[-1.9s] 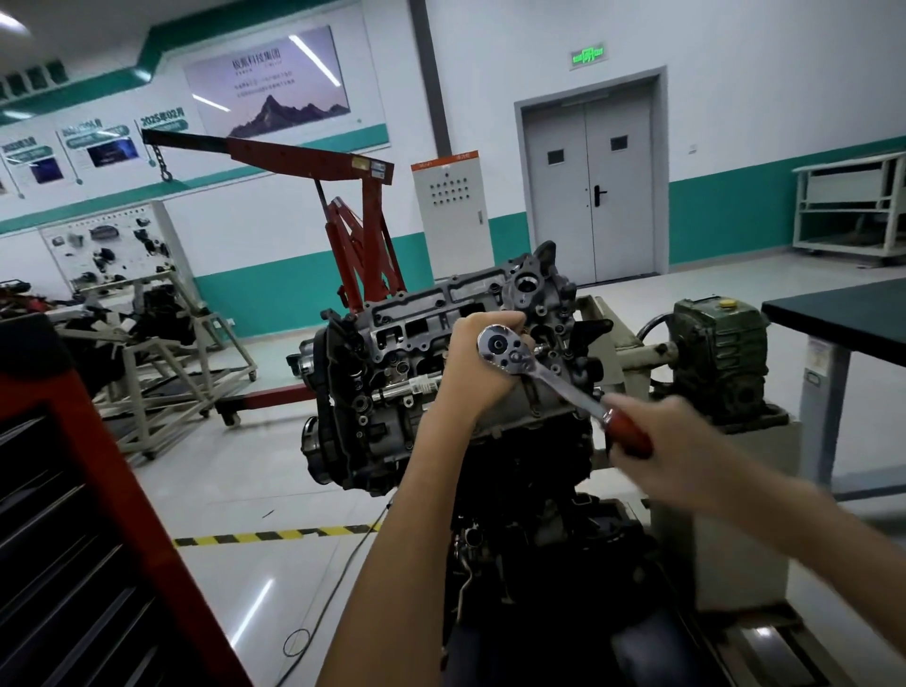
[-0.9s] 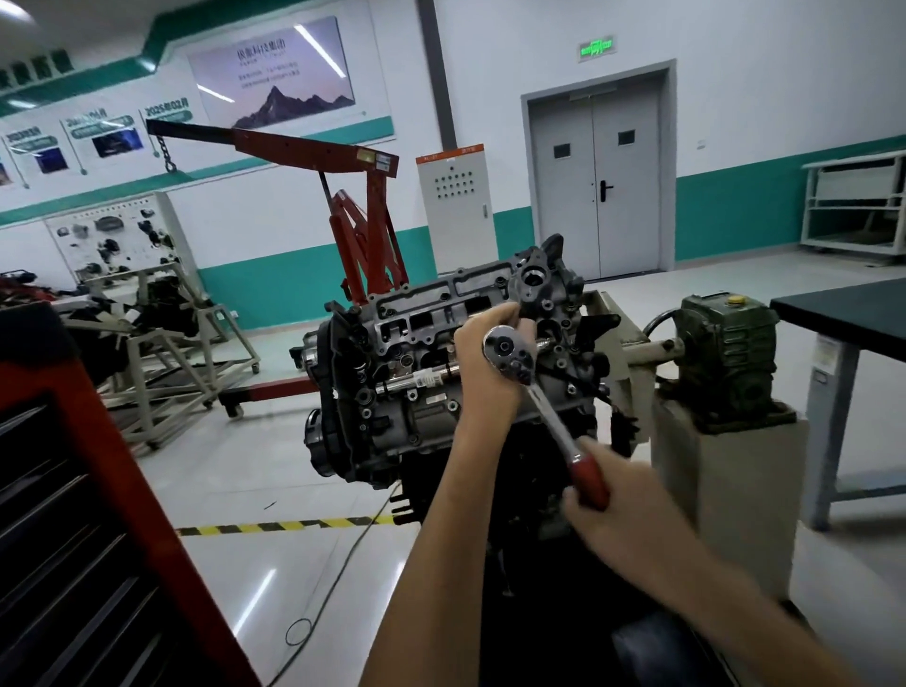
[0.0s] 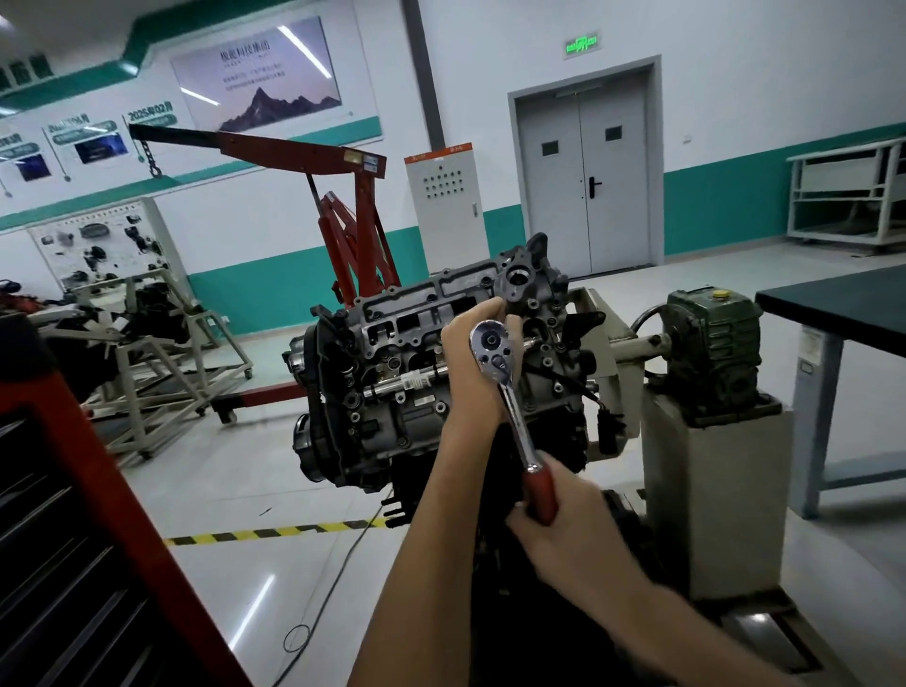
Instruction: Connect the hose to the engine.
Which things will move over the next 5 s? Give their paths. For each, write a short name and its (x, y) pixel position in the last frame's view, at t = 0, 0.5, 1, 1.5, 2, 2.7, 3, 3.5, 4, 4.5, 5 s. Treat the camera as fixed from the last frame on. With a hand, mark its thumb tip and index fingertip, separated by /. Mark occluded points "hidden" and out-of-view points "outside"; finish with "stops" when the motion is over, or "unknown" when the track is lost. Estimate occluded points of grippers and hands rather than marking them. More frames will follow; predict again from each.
chrome ratchet wrench with red handle: (517, 421) (523, 422) (573, 367) (549, 382) (509, 424) (510, 426) (575, 352) (517, 415) (508, 427) (564, 371) (555, 396)
left hand: (512, 317)/(509, 342) (508, 322)/(494, 340) (524, 329)/(508, 341) (506, 334)/(484, 347) (509, 326)/(492, 351) (516, 318)/(504, 341) (521, 332)/(498, 341) (508, 322)/(501, 348) (505, 316)/(492, 343) (512, 330)/(496, 352) (516, 334)/(500, 352)
right hand: (512, 511)/(512, 501) (524, 500)/(531, 491) (628, 407)/(613, 377) (599, 444)/(584, 430) (514, 508)/(522, 505) (494, 517)/(499, 511) (635, 390)/(618, 364) (531, 495)/(529, 477) (497, 508)/(511, 503) (622, 416)/(603, 386) (590, 465)/(576, 434)

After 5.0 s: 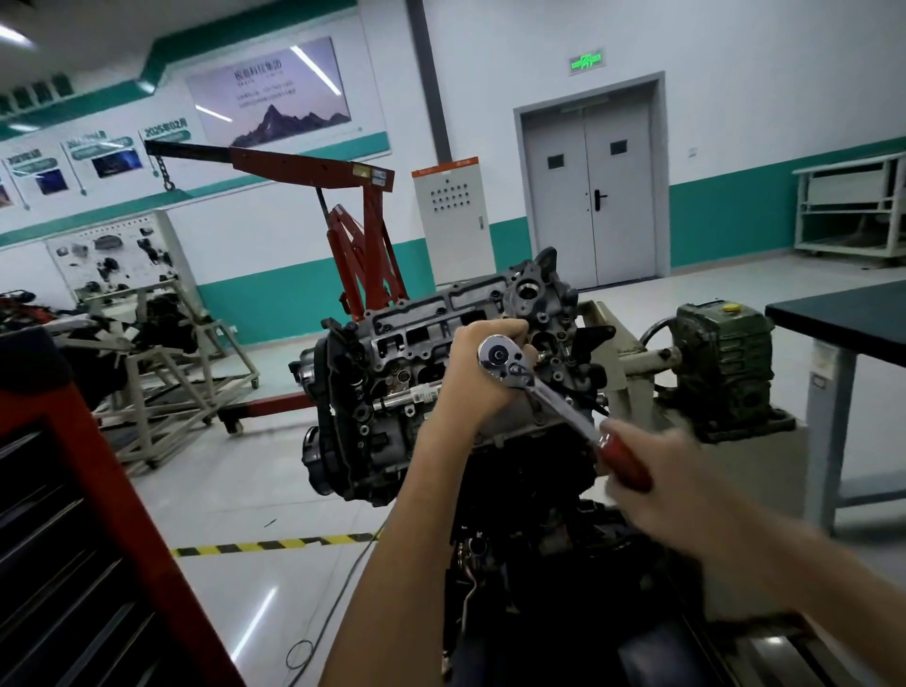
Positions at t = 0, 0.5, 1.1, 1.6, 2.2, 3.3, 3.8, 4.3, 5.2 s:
chrome ratchet wrench with red handle: (568, 412) (528, 445) (546, 440) (567, 382) (552, 392) (505, 439) (561, 408) (565, 386) (563, 390)
left hand: (528, 349)/(513, 368) (519, 340)/(529, 342) (531, 339)/(524, 366) (514, 340)/(504, 358) (509, 351)/(499, 371) (523, 331)/(506, 355) (522, 346)/(505, 365) (520, 354)/(508, 365) (518, 342)/(510, 354)
right hand: (604, 483)/(589, 451) (499, 533)/(509, 514) (537, 521)/(538, 497) (635, 421)/(608, 385) (615, 450)/(592, 435) (469, 526)/(481, 541) (593, 469)/(601, 469) (613, 436)/(618, 435) (606, 440)/(616, 429)

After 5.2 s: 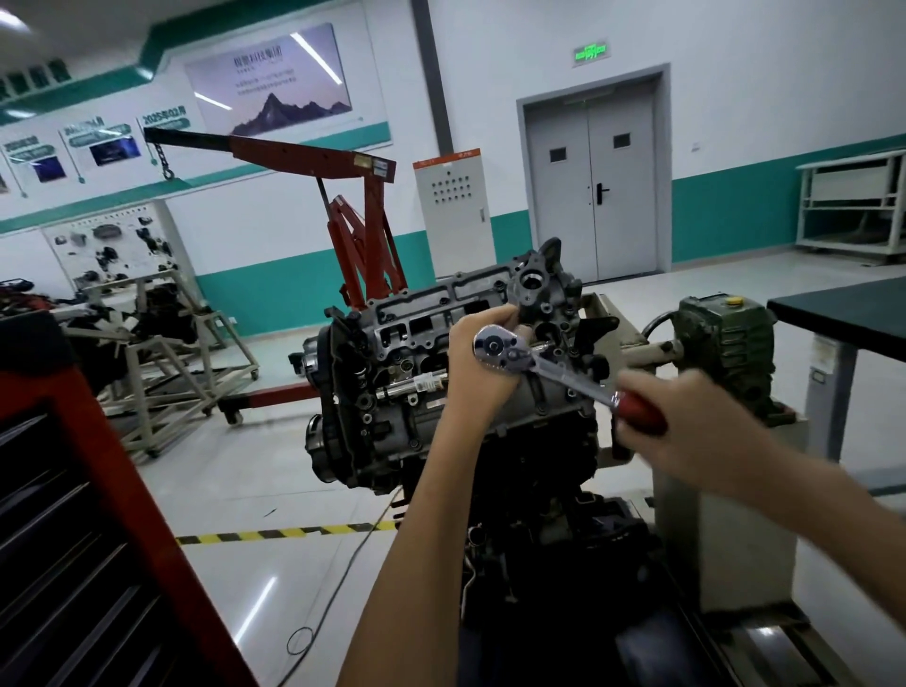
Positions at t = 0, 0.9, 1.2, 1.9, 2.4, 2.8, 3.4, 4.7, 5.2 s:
chrome ratchet wrench with red handle: (569, 378) (522, 433) (548, 401) (547, 406) (516, 432) (585, 363) (573, 372) (540, 423) (550, 419)
left hand: (524, 330)/(517, 341) (522, 328)/(507, 346) (510, 346)/(494, 359) (516, 335)/(510, 352) (521, 322)/(513, 345) (534, 336)/(521, 356) (524, 339)/(506, 359) (529, 329)/(515, 356) (531, 328)/(518, 350)
right hand: (611, 428)/(621, 416) (502, 520)/(508, 517) (592, 465)/(593, 464) (577, 484)/(582, 480) (493, 522)/(502, 525) (641, 406)/(632, 388) (631, 427)/(624, 421) (537, 509)/(548, 510) (559, 494)/(562, 479)

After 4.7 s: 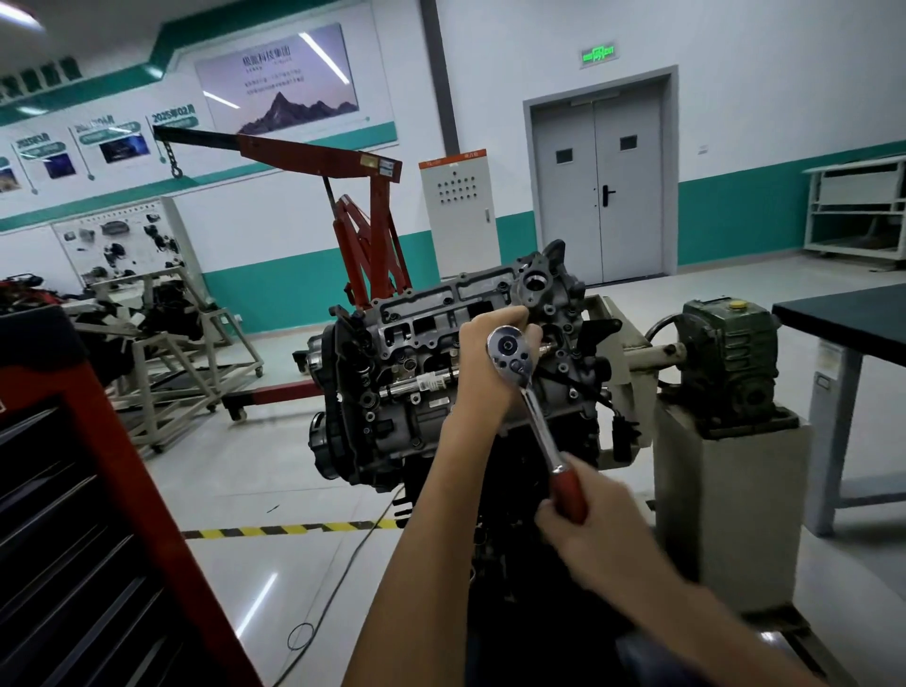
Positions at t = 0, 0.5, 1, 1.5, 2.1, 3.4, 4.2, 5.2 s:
chrome ratchet wrench with red handle: (541, 424) (550, 420) (583, 357) (544, 418) (513, 430) (535, 426) (508, 436) (575, 381)
left hand: (531, 331)/(516, 357) (533, 330)/(519, 351) (532, 335)/(509, 358) (527, 330)/(522, 341) (526, 318)/(518, 341) (536, 312)/(531, 347) (516, 325)/(505, 354) (532, 335)/(514, 360)
right hand: (536, 508)/(546, 509) (558, 494)/(561, 479) (639, 390)/(635, 380) (559, 503)/(565, 501) (483, 522)/(494, 522) (510, 513)/(520, 507) (483, 521)/(496, 519) (628, 435)/(612, 419)

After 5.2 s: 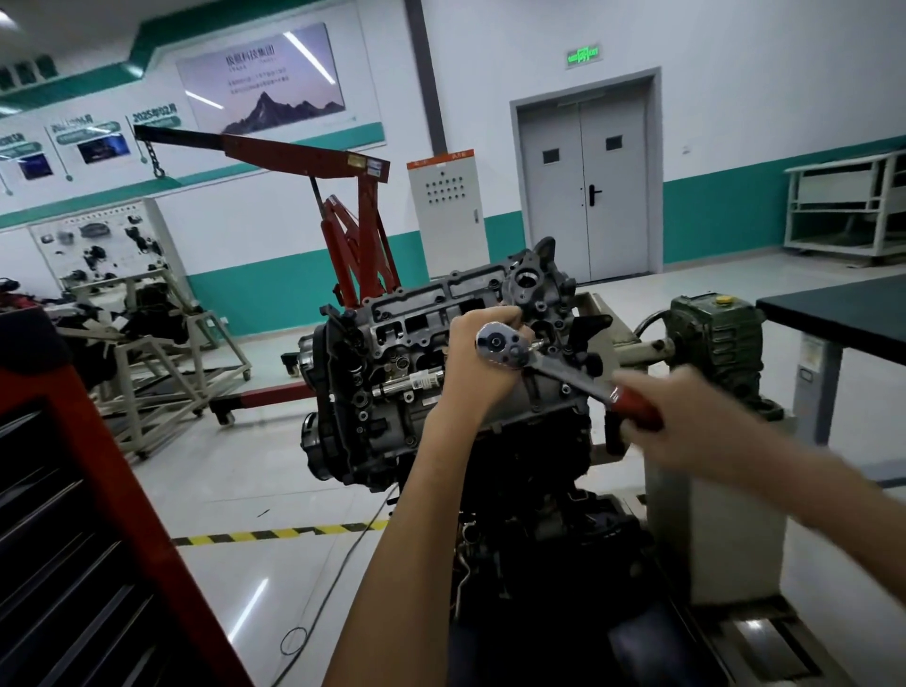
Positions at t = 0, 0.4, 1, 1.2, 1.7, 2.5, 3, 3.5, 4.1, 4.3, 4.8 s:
chrome ratchet wrench with red handle: (569, 375) (519, 424) (551, 398) (517, 421) (566, 399) (534, 414) (574, 364) (548, 398) (510, 414) (555, 374) (510, 421)
left hand: (526, 330)/(509, 355) (524, 322)/(510, 341) (515, 316)/(508, 343) (522, 318)/(512, 340) (532, 314)/(523, 338) (530, 312)/(525, 331) (528, 320)/(507, 340) (525, 321)/(508, 346) (518, 311)/(505, 332) (519, 327)/(494, 347) (523, 310)/(513, 332)
right hand: (622, 428)/(606, 412) (499, 514)/(509, 507) (581, 468)/(584, 463) (494, 514)/(508, 514) (589, 471)/(591, 463) (519, 495)/(534, 493) (625, 415)/(609, 396) (575, 476)/(574, 468) (492, 501)/(502, 499) (604, 438)/(591, 429) (477, 509)/(488, 501)

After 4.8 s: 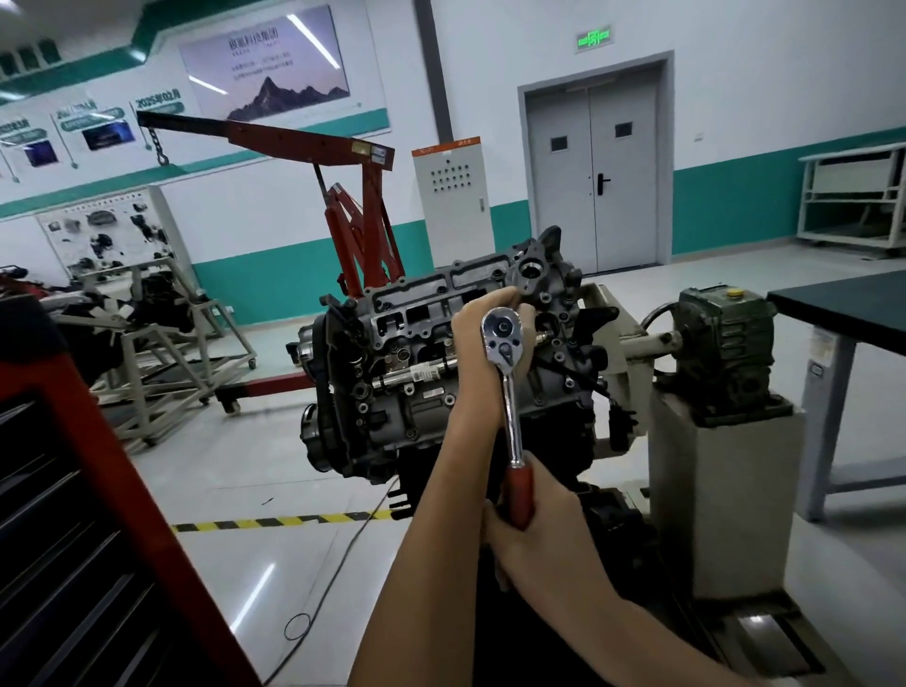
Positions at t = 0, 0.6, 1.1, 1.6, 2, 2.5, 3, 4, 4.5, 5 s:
chrome ratchet wrench with red handle: (511, 416) (533, 403) (573, 352) (552, 384) (546, 400) (580, 353) (556, 387) (565, 376) (581, 354) (543, 410)
left hand: (526, 302)/(516, 325) (517, 305)/(506, 329) (521, 313)/(498, 342) (523, 313)/(506, 339) (532, 299)/(526, 323) (531, 323)/(516, 346) (523, 319)/(509, 342) (526, 306)/(523, 335) (535, 321)/(526, 340) (538, 309)/(530, 329)
right hand: (476, 506)/(487, 499) (535, 488)/(545, 480) (625, 394)/(619, 380) (583, 448)/(588, 444) (544, 469)/(556, 468) (636, 388)/(630, 378) (597, 449)/(591, 436) (606, 431)/(597, 409) (637, 398)/(627, 386) (529, 493)/(535, 489)

